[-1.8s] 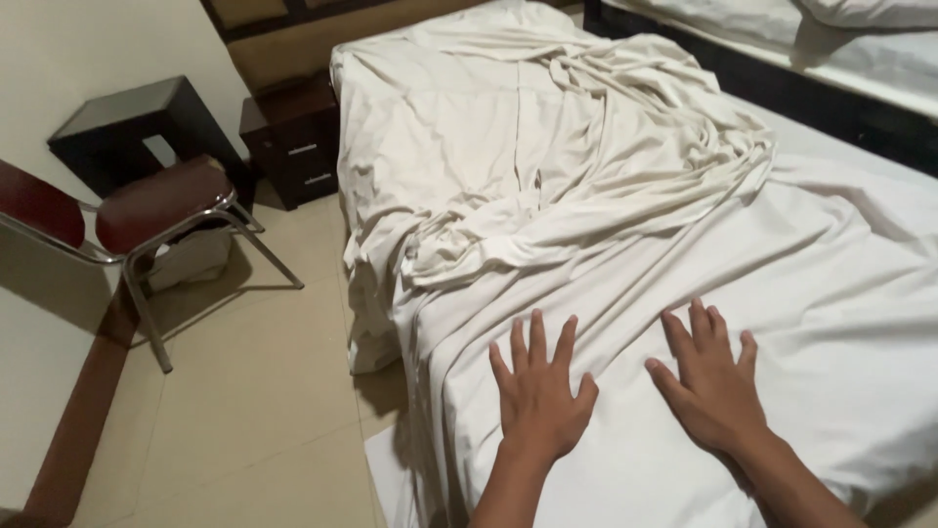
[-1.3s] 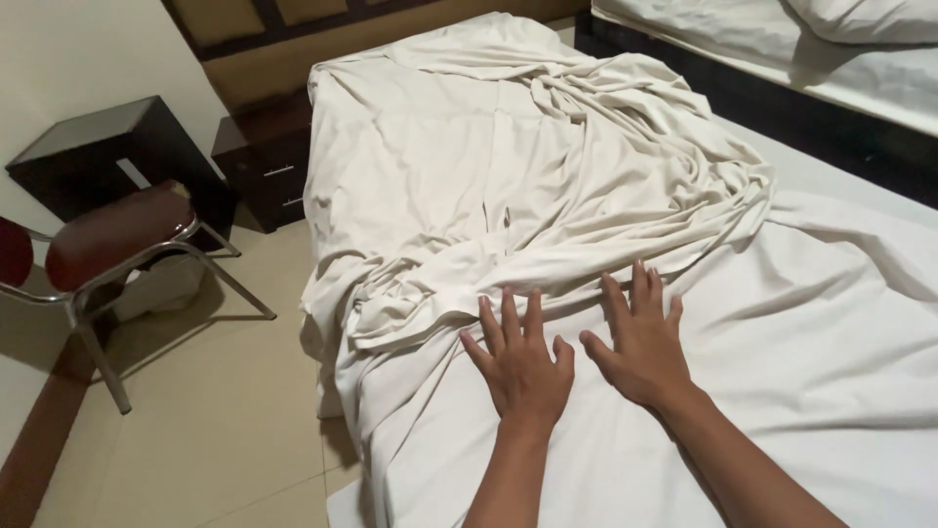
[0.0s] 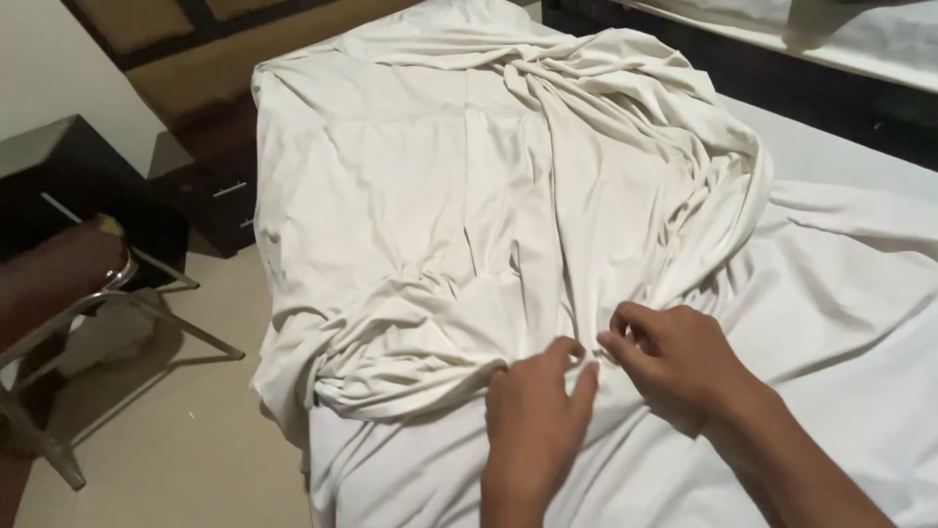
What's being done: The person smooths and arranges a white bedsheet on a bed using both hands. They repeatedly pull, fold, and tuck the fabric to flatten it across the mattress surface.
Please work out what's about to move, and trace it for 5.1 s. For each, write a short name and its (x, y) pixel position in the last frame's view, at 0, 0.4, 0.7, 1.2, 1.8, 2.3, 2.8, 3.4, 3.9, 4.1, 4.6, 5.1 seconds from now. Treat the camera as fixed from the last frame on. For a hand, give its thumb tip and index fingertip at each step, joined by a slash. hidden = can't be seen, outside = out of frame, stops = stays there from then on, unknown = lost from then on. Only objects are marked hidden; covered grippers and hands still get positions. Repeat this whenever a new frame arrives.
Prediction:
off-white crumpled bedsheet: (506, 205) (501, 201) (495, 205) (506, 199) (488, 209) (492, 287) (504, 340) (502, 276) (485, 275) (493, 270) (494, 299) (507, 333)
left hand: (595, 365)/(579, 358) (546, 343)/(533, 319) (542, 370)/(522, 339) (540, 343)/(515, 331) (443, 422)/(446, 383) outside outside outside/(462, 495) (421, 497)/(398, 441) (402, 495)/(404, 465) outside outside
right hand: (602, 336)/(622, 343) (596, 360)/(601, 334) (571, 367)/(577, 319) (602, 387)/(570, 352) (637, 414)/(619, 388) (672, 496)/(655, 462) outside outside/(479, 450) (519, 452)/(515, 421) (525, 465)/(511, 430) (591, 510)/(553, 480) outside/(725, 525)

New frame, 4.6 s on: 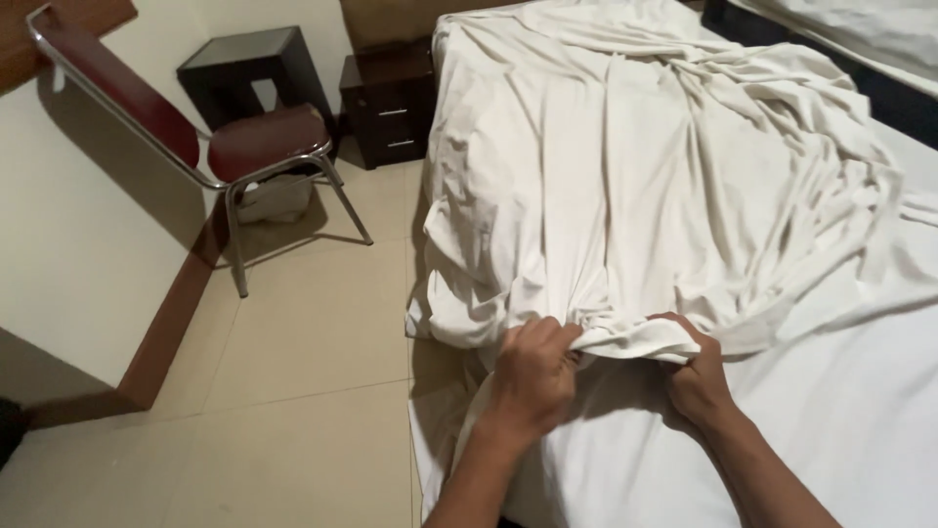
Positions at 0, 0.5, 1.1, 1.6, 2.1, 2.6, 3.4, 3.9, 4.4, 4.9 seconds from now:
off-white crumpled bedsheet: (638, 183) (648, 203) (644, 197) (646, 199) (653, 188) (648, 188) (647, 173) (643, 198) (644, 196) (635, 206)
left hand: (565, 354)/(580, 334) (685, 431)/(659, 400) (643, 337)/(627, 306) (649, 292)/(626, 252) (651, 245)/(641, 210) (644, 239)/(634, 210) (615, 264)/(606, 252) (593, 303)/(584, 299) (577, 342)/(572, 324) (541, 380)/(514, 332)
right hand: (669, 353)/(645, 326) (790, 387)/(775, 374) (721, 345)/(707, 298) (641, 284)/(662, 244) (656, 264)/(666, 231) (665, 261)/(673, 227) (648, 271)/(654, 239) (652, 278)/(657, 255) (603, 394)/(596, 335) (678, 337)/(678, 358)

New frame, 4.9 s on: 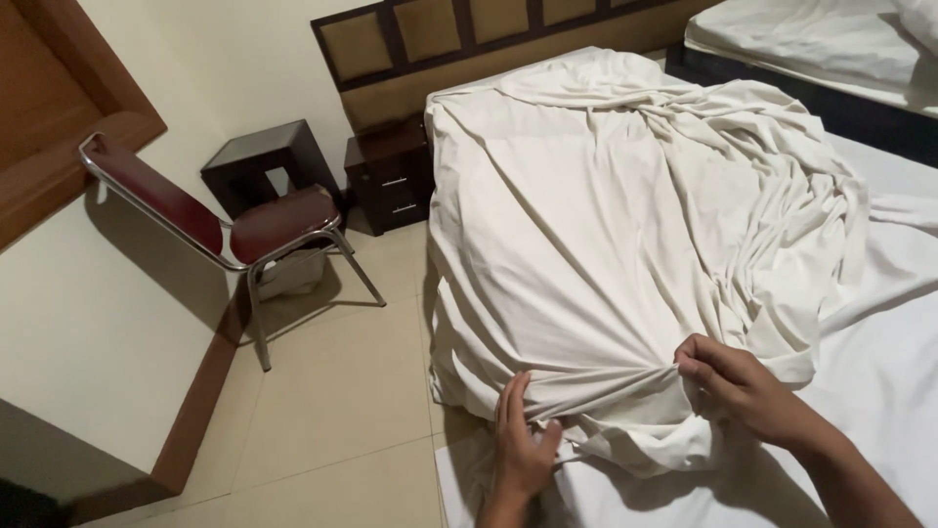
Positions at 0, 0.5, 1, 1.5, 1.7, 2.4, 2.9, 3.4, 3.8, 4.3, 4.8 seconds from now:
off-white crumpled bedsheet: (623, 242) (627, 239) (623, 237) (616, 251) (625, 245) (624, 248) (623, 258) (622, 258) (623, 272) (636, 275) (634, 267)
left hand: (557, 418)/(526, 372) (539, 354)/(550, 337) (560, 413)/(574, 351) (535, 406)/(553, 373) (544, 398)/(561, 374) (594, 410)/(590, 400) (632, 503)/(646, 482) (660, 441)/(639, 386) (638, 470)/(634, 470) (661, 392)/(620, 319) (637, 356)/(627, 349)
right hand: (683, 362)/(686, 382) (602, 451)/(601, 377) (796, 347)/(794, 317) (640, 431)/(623, 352) (606, 385)/(586, 357) (673, 391)/(646, 335) (694, 448)/(638, 399) (740, 444)/(732, 399) (812, 439)/(796, 443) (694, 367)/(694, 297) (670, 341)/(673, 328)

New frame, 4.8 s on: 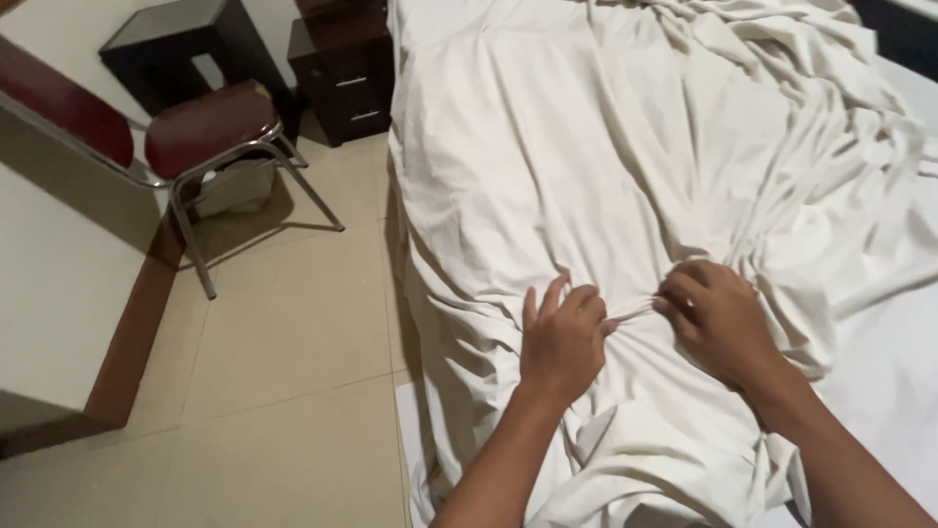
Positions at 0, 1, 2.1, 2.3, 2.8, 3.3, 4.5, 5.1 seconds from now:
off-white crumpled bedsheet: (623, 213) (655, 231) (685, 215) (672, 225) (687, 235) (677, 244) (678, 267) (663, 270)
left hand: (614, 324)/(602, 314) (681, 340)/(646, 296) (738, 308)/(755, 280) (784, 339)/(797, 316) (808, 463)/(813, 428) (897, 500)/(887, 474) (641, 507)/(634, 489) (555, 414)/(541, 369)
right hand: (654, 306)/(660, 289) (800, 298)/(783, 249) outside outside (863, 435)/(867, 400) outside (690, 492)/(714, 490) (617, 388)/(611, 364)

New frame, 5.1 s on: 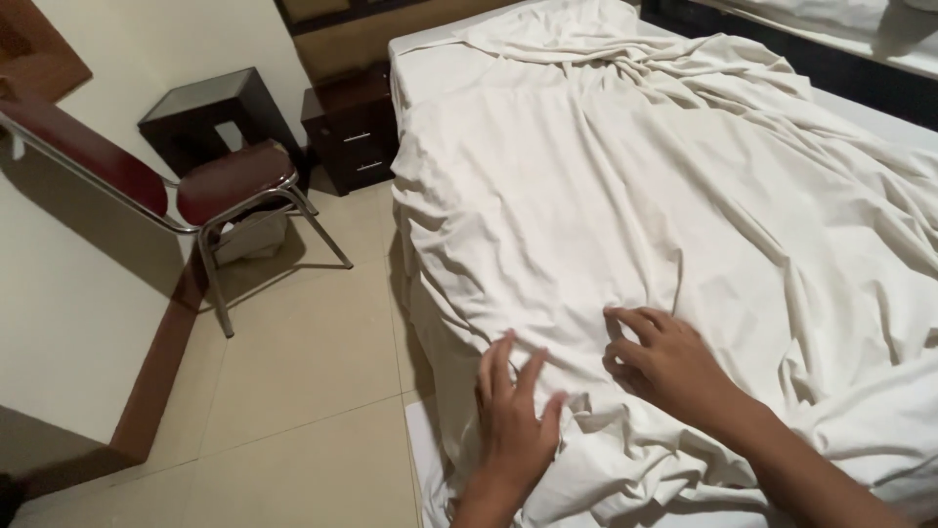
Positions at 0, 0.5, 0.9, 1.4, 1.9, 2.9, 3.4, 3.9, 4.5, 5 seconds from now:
off-white crumpled bedsheet: (645, 264) (641, 251) (646, 254) (660, 237) (649, 207) (637, 200) (631, 206) (631, 208) (633, 196) (625, 176)
left hand: (563, 396)/(547, 356) (519, 361)/(520, 363) (572, 380)/(554, 363) (668, 320)/(619, 274) (666, 260)/(640, 222) (651, 231)/(634, 197) (651, 223)/(644, 197) (673, 229)/(662, 188) (656, 215)/(641, 181) (609, 216)/(579, 187)
right hand: (616, 373)/(609, 351) (621, 328)/(621, 317) (628, 338)/(632, 331) (676, 297)/(679, 258) (673, 252)/(681, 214) (660, 231)/(671, 195) (706, 218)/(701, 181) (701, 227)/(707, 189) (666, 210)/(664, 180) (627, 193)/(617, 163)

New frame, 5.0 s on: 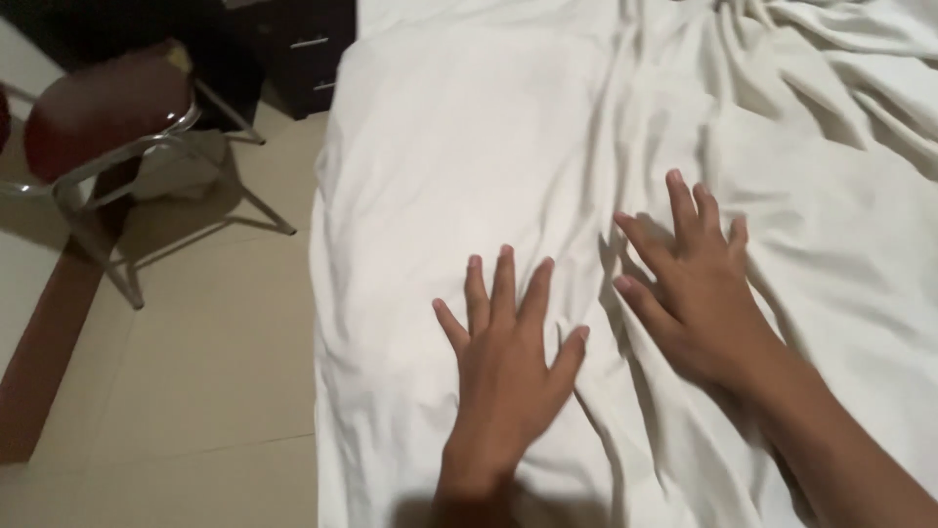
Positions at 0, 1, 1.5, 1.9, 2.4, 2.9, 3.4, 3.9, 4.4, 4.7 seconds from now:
off-white crumpled bedsheet: (630, 235) (595, 236) (595, 236) (619, 255) (694, 301) (750, 354) (749, 327) (758, 328) (788, 326) (786, 330)
left hand: (582, 332)/(542, 262) (579, 370)/(540, 299) (570, 352)/(539, 295) (566, 317)/(558, 310) (673, 395)/(606, 327) (857, 520)/(759, 395) (867, 405)/(832, 352) (901, 407)/(886, 393) outside outside
right hand: (625, 286)/(618, 221) (608, 343)/(596, 284) (599, 328)/(593, 276) (627, 279)/(631, 273) (651, 322)/(635, 292) (802, 426)/(770, 351) (865, 360)/(871, 305) (918, 361)/(903, 351) (921, 360)/(913, 328) outside

